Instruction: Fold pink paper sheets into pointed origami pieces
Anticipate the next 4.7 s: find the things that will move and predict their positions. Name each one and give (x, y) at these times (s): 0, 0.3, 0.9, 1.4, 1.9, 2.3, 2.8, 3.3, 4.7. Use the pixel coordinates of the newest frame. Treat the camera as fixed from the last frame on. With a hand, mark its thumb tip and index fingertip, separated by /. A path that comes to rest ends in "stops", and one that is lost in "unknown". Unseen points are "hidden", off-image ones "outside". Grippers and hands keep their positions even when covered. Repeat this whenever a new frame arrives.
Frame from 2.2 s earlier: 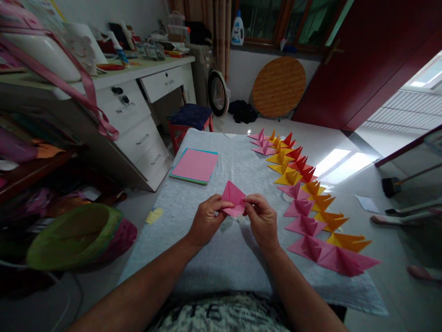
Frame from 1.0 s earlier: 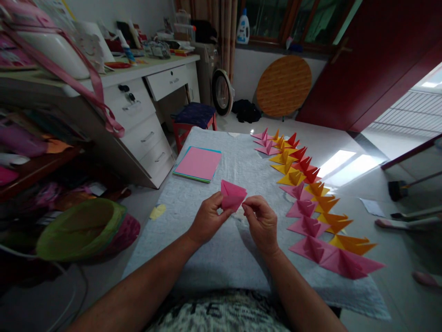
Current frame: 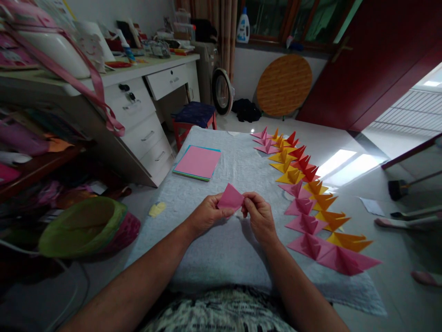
left hand: (236, 211)/(238, 206) (236, 212)/(236, 207) (235, 211)/(234, 212) (235, 209)/(228, 202) (235, 207)/(230, 204) (236, 208)/(230, 203) (236, 208)/(232, 209) (238, 209)/(231, 200) (240, 211)/(237, 213)
right hand: (244, 199)/(241, 199) (243, 200)/(240, 199) (243, 204)/(236, 201) (239, 212)/(231, 204) (237, 208)/(233, 201) (238, 206)/(233, 202) (239, 206)/(237, 206) (234, 207)/(236, 198) (254, 193)/(252, 194)

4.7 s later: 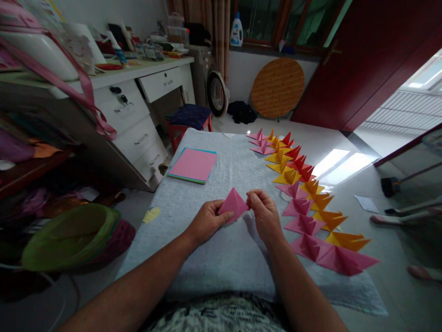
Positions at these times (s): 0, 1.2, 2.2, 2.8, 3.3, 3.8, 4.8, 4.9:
partly folded pink origami paper: (233, 204) (234, 199) (227, 192) (230, 195) (232, 197) stops
left hand: (237, 214)/(234, 216) (229, 209)/(231, 209) (228, 204)/(226, 207) (232, 206)/(232, 208) (231, 208)/(234, 211) (229, 210)/(239, 209) (231, 211)/(231, 209) (233, 211)/(231, 212)
right hand: (251, 195)/(249, 196) (241, 205)/(241, 195) (242, 202)/(244, 200) (243, 202)/(243, 201) (243, 202)/(245, 201) (243, 202)/(243, 205) (237, 216)/(231, 209) (237, 214)/(231, 211)

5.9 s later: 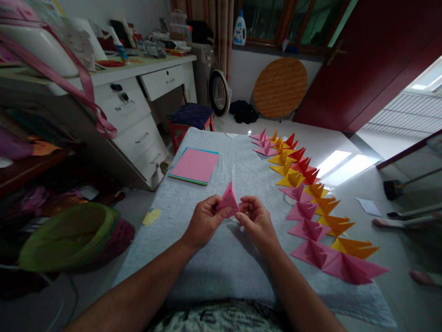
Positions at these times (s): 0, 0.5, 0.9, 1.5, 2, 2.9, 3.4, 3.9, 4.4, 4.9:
partly folded pink origami paper: (229, 201) (235, 209) (238, 220) (236, 213) (238, 219) (238, 221) (238, 222) (237, 232) (237, 228) (238, 227)
left hand: (235, 210)/(228, 210) (241, 217)/(239, 219) (244, 228)/(243, 227) (241, 223)/(241, 220) (239, 229)/(244, 221) (240, 232)/(244, 223) (243, 223)/(239, 225) (245, 232)/(238, 234) (242, 229)/(244, 226) (243, 231)/(243, 229)
right hand: (235, 213)/(240, 206) (236, 211)/(239, 218) (240, 207)/(244, 213) (244, 207)/(244, 221) (246, 207)/(244, 217) (246, 208)/(243, 216) (240, 212)/(242, 219) (249, 203)/(249, 215) (243, 211)/(242, 219) (243, 214)/(241, 220)

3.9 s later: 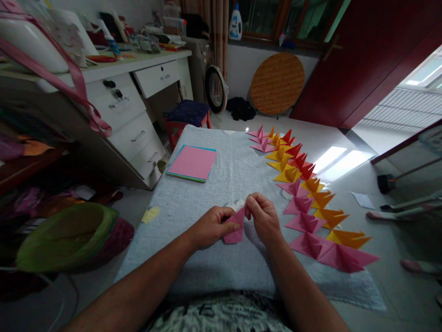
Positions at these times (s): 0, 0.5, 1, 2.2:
left hand: (243, 227)/(236, 229) (240, 223)/(242, 221) (241, 226)/(241, 224) (242, 224)/(236, 230)
right hand: (247, 199)/(247, 210) (241, 206)/(240, 214) (241, 209)/(239, 215) (238, 211)/(244, 217)

